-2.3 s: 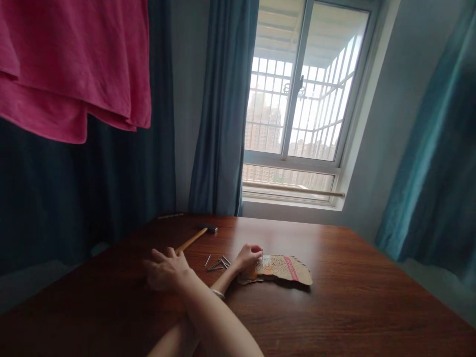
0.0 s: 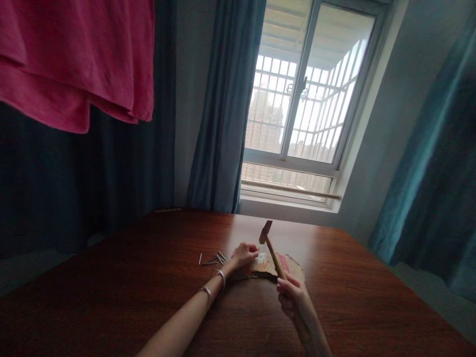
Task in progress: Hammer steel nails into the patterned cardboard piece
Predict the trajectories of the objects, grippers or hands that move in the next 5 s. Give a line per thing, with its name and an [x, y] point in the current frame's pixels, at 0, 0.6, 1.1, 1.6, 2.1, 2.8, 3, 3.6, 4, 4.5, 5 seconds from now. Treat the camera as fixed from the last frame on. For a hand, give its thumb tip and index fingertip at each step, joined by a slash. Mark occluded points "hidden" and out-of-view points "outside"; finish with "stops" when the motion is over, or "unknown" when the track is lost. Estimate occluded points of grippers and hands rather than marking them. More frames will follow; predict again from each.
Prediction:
wooden-handled hammer: [280, 272] [279, 275] [280, 276] [282, 274] [287, 273] hidden hidden [305, 264] [306, 264] [306, 266] [306, 268]
left hand: [258, 252]/[258, 253] [258, 252]/[258, 254] [259, 253]/[258, 255] [258, 253]/[258, 255] [260, 258]/[260, 251] [254, 279]/[255, 256] [254, 278]/[255, 258] [254, 280]/[255, 257] [254, 280]/[255, 257] [255, 279]/[255, 257] [215, 252]/[208, 250]
right hand: [278, 278]/[277, 275] [281, 276]/[282, 283] [282, 277]/[283, 285] [283, 277]/[281, 279] [286, 275]/[286, 281] unknown

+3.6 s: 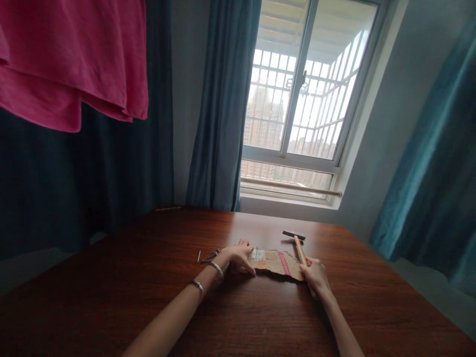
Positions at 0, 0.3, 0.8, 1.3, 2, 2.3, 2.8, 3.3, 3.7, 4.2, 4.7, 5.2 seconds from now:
steel nail: [199, 256] [199, 256] [199, 256] [199, 256] [199, 255] [203, 250] [253, 248] [260, 249] [263, 248] [263, 249] [263, 249] [261, 252]
left hand: [252, 277]/[254, 254] [252, 277]/[254, 254] [253, 277]/[254, 254] [213, 250]/[206, 247] [201, 257]/[197, 255] [206, 253]/[201, 253] [254, 248]/[252, 252] [263, 249]/[261, 254] [253, 259]/[252, 238] [252, 275]/[257, 241] [251, 273]/[257, 241] [253, 277]/[257, 245]
right hand: [303, 265]/[301, 259] [303, 266]/[304, 260] [303, 266]/[304, 263] [303, 267]/[305, 266] [303, 266]/[306, 269] [304, 263]/[308, 266] [263, 258]/[259, 255] [262, 253]/[259, 249] [265, 245]/[264, 245] [267, 246]/[265, 247] [265, 247]/[263, 248] [264, 249]/[261, 249]

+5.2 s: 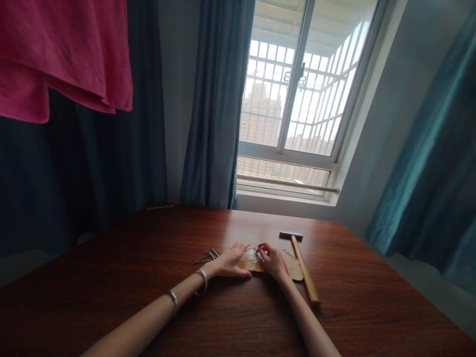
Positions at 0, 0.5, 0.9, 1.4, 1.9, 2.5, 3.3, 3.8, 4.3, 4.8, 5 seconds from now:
wooden-handled hammer: [302, 264] [302, 264] [302, 264] [302, 264] [301, 264] [303, 264] [287, 272] [285, 275] stops
left hand: [249, 279]/[253, 245] [251, 264]/[251, 243] [259, 252]/[259, 250] [259, 252]/[258, 251] [257, 252]/[257, 252] stops
right hand: [260, 249]/[257, 249] [260, 251]/[257, 252] [259, 253]/[256, 255] [260, 255]/[256, 255] [302, 262]/[307, 258] [303, 260]/[305, 267] [289, 275]/[282, 278] [288, 278]/[282, 280] [285, 278]/[280, 281] stops

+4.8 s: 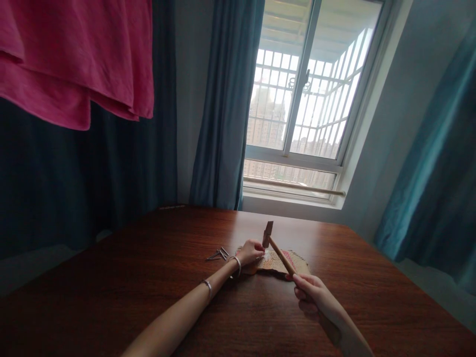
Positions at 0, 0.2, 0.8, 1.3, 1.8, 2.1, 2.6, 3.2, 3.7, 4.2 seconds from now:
wooden-handled hammer: [292, 273] [292, 272] [292, 269] [289, 271] [288, 271] [303, 268] [323, 279] stops
right hand: [293, 274]/[289, 279] [293, 274]/[289, 279] [293, 270]/[289, 274] [291, 273]/[287, 278] [290, 272]/[286, 278] [302, 272]/[304, 278] [318, 283]/[319, 285] [319, 286]/[318, 285] [321, 285]/[324, 288] [301, 262]/[301, 257]

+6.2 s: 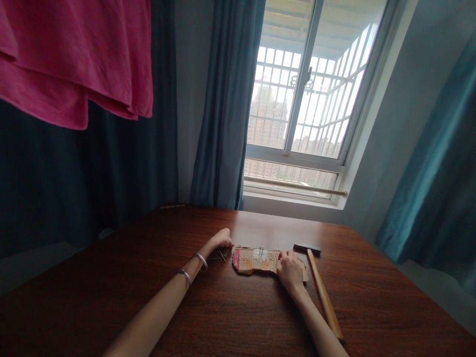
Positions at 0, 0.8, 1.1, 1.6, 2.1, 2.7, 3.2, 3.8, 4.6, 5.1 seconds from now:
wooden-handled hammer: [319, 283] [319, 283] [319, 283] [319, 283] [319, 283] [319, 283] [319, 283] [319, 281] [309, 280] [294, 282]
steel nail: [231, 246] [269, 242] [273, 245] [267, 245] [265, 248] stops
left hand: [232, 246]/[230, 248] [270, 240]/[270, 242] [273, 244]/[273, 246] [260, 232]/[262, 233] [264, 240]/[263, 236] [266, 249]/[265, 246] [266, 249]/[265, 249] stops
right hand: [283, 261]/[281, 259] [274, 247]/[272, 244] [275, 247]/[273, 246] [269, 243]/[267, 243] [267, 247]/[265, 247] [266, 251]/[263, 252] [267, 252]/[264, 252] [315, 275]/[318, 272] [305, 268]/[301, 268] [288, 267]/[284, 269]

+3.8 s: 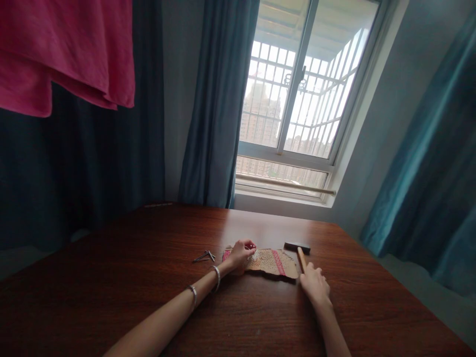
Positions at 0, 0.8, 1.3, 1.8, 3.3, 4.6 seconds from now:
wooden-handled hammer: [309, 279] [300, 279] [284, 283] hidden [278, 279] [298, 275]
right hand: [305, 273]/[307, 270] [296, 267]/[291, 268] [279, 267]/[275, 269] unknown

